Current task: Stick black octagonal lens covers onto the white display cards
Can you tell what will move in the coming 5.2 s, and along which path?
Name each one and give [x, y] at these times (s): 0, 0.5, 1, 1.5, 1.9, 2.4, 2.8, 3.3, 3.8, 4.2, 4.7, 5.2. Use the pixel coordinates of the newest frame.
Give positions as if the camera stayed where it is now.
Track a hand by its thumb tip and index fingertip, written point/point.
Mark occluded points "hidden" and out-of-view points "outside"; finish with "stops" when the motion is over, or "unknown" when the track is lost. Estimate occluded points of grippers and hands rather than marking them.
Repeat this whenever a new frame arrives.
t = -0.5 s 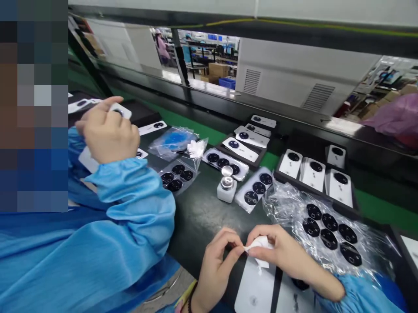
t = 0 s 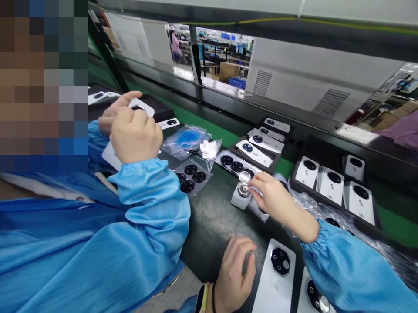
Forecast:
white cleaning wipe: [252, 189] [250, 187] outside outside outside outside outside outside outside outside outside outside
left hand: [174, 130]/[187, 128] [188, 149]/[196, 145] [279, 271]/[294, 278] outside outside outside outside outside outside outside outside outside
right hand: [250, 187]/[247, 192] [249, 184]/[245, 188] [376, 299]/[369, 307] outside outside outside outside outside outside outside outside outside

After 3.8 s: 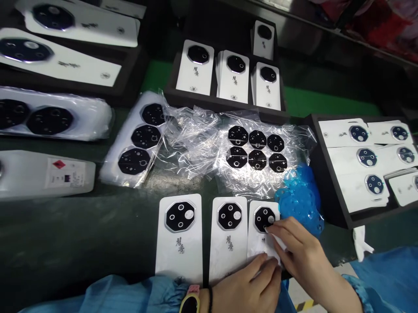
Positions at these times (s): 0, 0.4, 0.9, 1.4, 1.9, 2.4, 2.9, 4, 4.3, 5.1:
white cleaning wipe: [277, 240] [274, 235] [268, 234] [275, 230] [265, 235] [266, 236] [266, 236] [226, 244] [220, 248] [219, 248]
white display card: [263, 243] [262, 243] [259, 243] [261, 243] [259, 243] [259, 244] [259, 244] [253, 214] stops
left hand: [279, 294]/[279, 276] [277, 294]/[279, 277] [274, 288]/[278, 273] [274, 291]/[279, 274] [275, 288]/[278, 274] [273, 289]/[278, 273] [274, 292]/[278, 275] [257, 288]/[265, 269] [260, 287]/[262, 269] [259, 288]/[255, 272]
right hand: [280, 233]/[267, 232] [270, 225]/[261, 224] [263, 226]/[254, 223] [268, 221]/[258, 220] [263, 229]/[254, 222] [266, 230]/[254, 222] [268, 227]/[254, 221] [227, 236]/[216, 233] [222, 242]/[213, 235] [223, 244]/[211, 236]

